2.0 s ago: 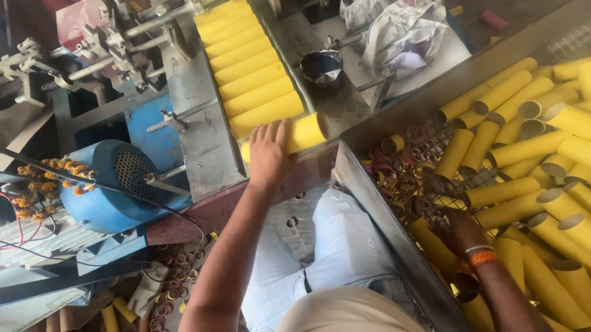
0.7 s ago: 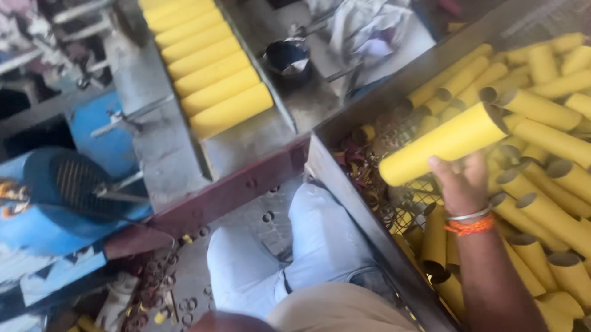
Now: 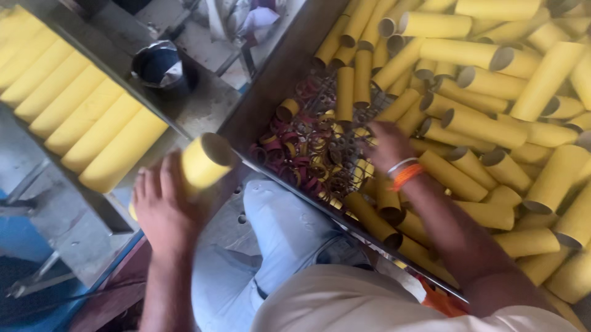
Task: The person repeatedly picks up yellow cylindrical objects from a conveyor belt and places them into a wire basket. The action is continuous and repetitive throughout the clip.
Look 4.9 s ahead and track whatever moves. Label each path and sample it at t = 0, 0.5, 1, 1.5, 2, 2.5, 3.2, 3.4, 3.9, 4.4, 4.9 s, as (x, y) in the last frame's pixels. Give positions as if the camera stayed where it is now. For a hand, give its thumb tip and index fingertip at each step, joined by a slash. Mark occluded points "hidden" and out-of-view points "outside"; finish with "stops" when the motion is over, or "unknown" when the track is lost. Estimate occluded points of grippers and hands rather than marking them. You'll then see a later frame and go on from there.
yellow cardboard tube: (185, 175) (144, 161) (52, 96) stops
yellow cardboard tube: hidden (385, 153) (231, 173) (143, 174) (67, 113) stops
yellow cardboard tube: hidden hidden hidden (372, 150) (291, 180) (146, 174) (60, 109) stops
yellow cardboard tube: hidden hidden hidden hidden hidden (371, 160) (339, 139) (245, 197) (136, 174) (108, 146) (108, 146)
yellow cardboard tube: hidden hidden hidden (342, 168) (342, 168) (342, 168) (342, 168) (342, 168) (342, 168) (328, 175) (290, 154)
left hand: (216, 176)/(183, 151) (177, 162)/(141, 131) (280, 196)/(232, 145) (170, 173)/(144, 139) (310, 206)/(274, 157) (175, 172)/(153, 140) (247, 182)/(205, 146) (298, 223)/(244, 157) (170, 171)/(139, 141) (225, 175)/(204, 150) (306, 195)/(265, 145)
right hand: (356, 141)/(364, 125) (380, 143)/(386, 132) (318, 153)/(313, 145) (357, 171)/(364, 156) (377, 157)/(376, 150) (361, 170)/(373, 147) (334, 137)/(349, 113) (310, 192)/(301, 154) (362, 186)/(364, 166) (335, 178)/(324, 160) (310, 167)/(306, 132)

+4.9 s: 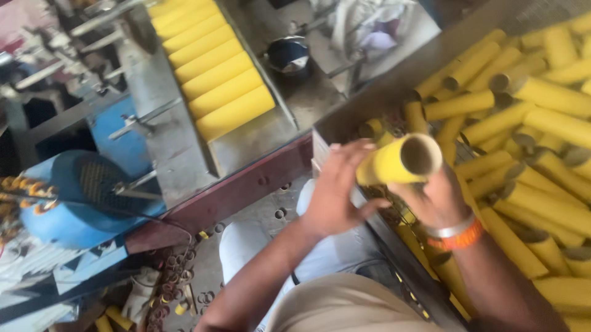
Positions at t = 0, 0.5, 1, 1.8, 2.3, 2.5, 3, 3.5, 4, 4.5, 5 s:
yellow cardboard tube: (397, 161) (240, 140) (223, 69) stops
yellow cardboard tube: (447, 148) (447, 148) (439, 163) (250, 131) (214, 76) stops
yellow cardboard tube: (464, 202) (464, 202) (464, 202) (464, 202) (464, 202) (446, 183) (331, 143) (248, 133) (233, 104) stops
yellow cardboard tube: (396, 152) (396, 152) (396, 152) (396, 152) (396, 152) (396, 152) (396, 152) (396, 152) (394, 155) (347, 146) (233, 136)
left hand: (383, 206)/(368, 149) (255, 151)/(244, 118) (293, 151)/(278, 121) (267, 148)/(251, 112) (273, 151)/(257, 116) (304, 166)/(290, 131) (346, 169)/(308, 121) (270, 142)/(262, 106) (330, 176)/(322, 140) (355, 175)/(338, 128) (251, 145)/(243, 110)
right hand: (392, 183)/(399, 151) (401, 198)/(405, 180) (413, 186)/(438, 172) (389, 180)/(393, 170) (426, 189)/(441, 172) (426, 193)/(447, 182) (374, 174)/(372, 158) (403, 184)/(407, 176) (364, 157)/(362, 140) (367, 182)/(381, 135) (408, 190)/(415, 173)

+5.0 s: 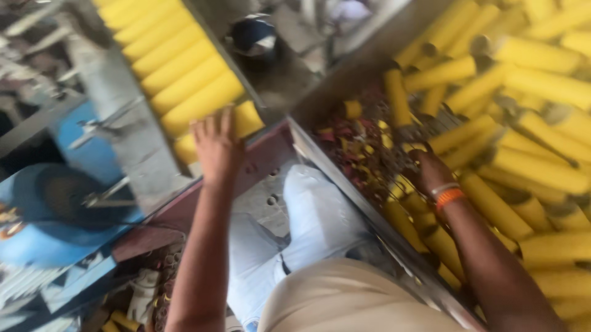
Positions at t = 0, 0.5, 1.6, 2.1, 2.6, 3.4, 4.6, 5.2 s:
yellow cardboard tube: (218, 133) (162, 41) stops
yellow cardboard tube: hidden hidden (227, 128) (169, 54) stops
yellow cardboard tube: hidden hidden hidden hidden (377, 169) (179, 71) stops
yellow cardboard tube: hidden hidden hidden (385, 154) (385, 154) (364, 142) (217, 132) (190, 88)
yellow cardboard tube: hidden hidden hidden hidden hidden (422, 129) (405, 127) (326, 123)
left hand: (240, 137)/(228, 102) (292, 153)/(279, 118) (247, 141)/(225, 106) (292, 148)/(276, 119) (370, 205)/(350, 149) (232, 145)/(224, 115) (233, 143)/(214, 111) (341, 172)/(290, 107)
right hand: (405, 169)/(410, 152) (402, 208)/(402, 200) (409, 204)/(409, 181) (383, 220)/(389, 199) (385, 200)/(415, 130) (349, 159)/(343, 133) (403, 159)/(420, 143) (357, 169)/(354, 136)

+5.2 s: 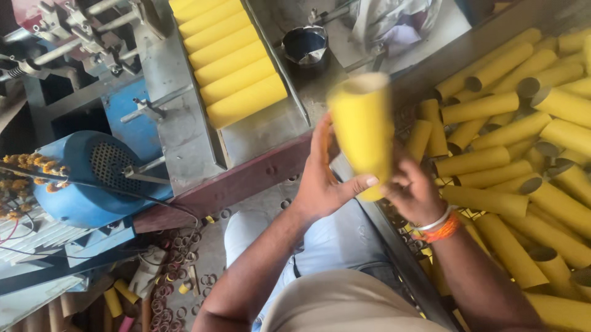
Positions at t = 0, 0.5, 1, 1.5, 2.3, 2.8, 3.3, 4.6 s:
yellow cardboard tube: (364, 134) (260, 134) (241, 97) stops
pair of yellow cardboard tubes: hidden hidden hidden (465, 198) (445, 167) (303, 97) (229, 96) (229, 96)
pair of yellow cardboard tubes: hidden hidden hidden (431, 126) (431, 126) hidden hidden (409, 138)
left hand: (374, 181)/(333, 113) (282, 141)/(274, 106) (395, 192)/(411, 181) (391, 178)/(391, 171) (368, 256)/(372, 231) (272, 255)/(260, 237) (267, 204)/(257, 189) (391, 161)/(384, 137)
right hand: (384, 183)/(384, 151) (419, 218)/(399, 166) (281, 286)/(267, 217) (487, 177)/(516, 157) (475, 162)/(481, 151) (348, 72)/(347, 47) (355, 96)/(359, 89) (426, 144)/(429, 140)

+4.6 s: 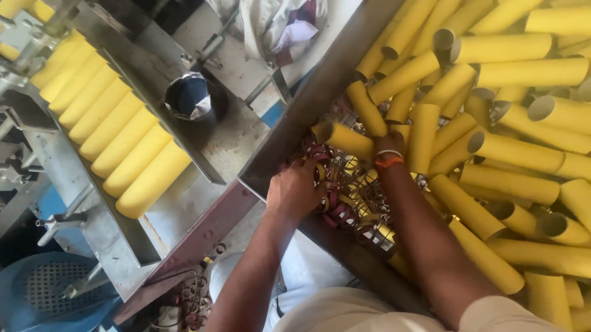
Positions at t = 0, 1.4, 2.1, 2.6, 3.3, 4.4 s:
pair of yellow cardboard tubes: (358, 126) (178, 194) (102, 148) stops
pair of yellow cardboard tubes: hidden hidden (397, 159) (394, 175) (360, 164) (164, 216)
left hand: (330, 184)/(317, 159) (193, 222)/(151, 200) (324, 207)/(321, 182) (331, 202)/(325, 188) (335, 221)/(307, 170) (225, 205)/(200, 188)
right hand: (377, 127)/(378, 122) (236, 160)/(229, 138) (412, 162)/(426, 137) (391, 151)/(380, 135) (427, 123)/(429, 117) (343, 177)/(344, 166)

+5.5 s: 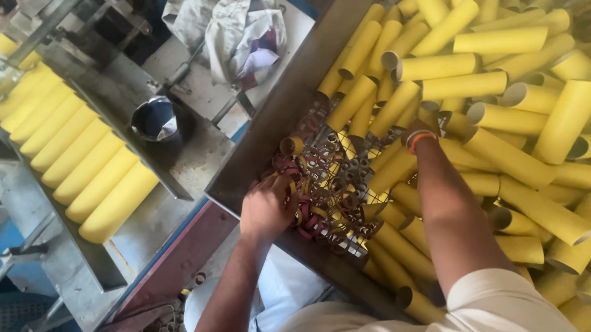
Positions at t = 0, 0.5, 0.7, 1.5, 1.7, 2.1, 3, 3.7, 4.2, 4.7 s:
pair of yellow cardboard tubes: (392, 166) (302, 166) (198, 192) (139, 216) (131, 221) (95, 212) stops
pair of yellow cardboard tubes: hidden hidden hidden hidden hidden (351, 117) (337, 138) (139, 252) (122, 243) (114, 246)
left hand: (297, 192)/(289, 181) (300, 207)/(268, 164) (248, 229)/(203, 198) (172, 227)/(132, 203) (170, 221)/(137, 200) (292, 211)/(281, 187) (289, 201)/(273, 174) (202, 253)/(142, 227) (174, 233)/(137, 204) (259, 220)/(246, 192)
right hand: (405, 128)/(409, 117) (356, 129)/(354, 115) (260, 137)/(250, 114) (164, 173)/(159, 167) (258, 156)/(255, 146) (352, 178)/(348, 155) (346, 119)/(344, 112) (191, 187)/(181, 178) (162, 184)/(145, 182) (338, 215)/(334, 191)

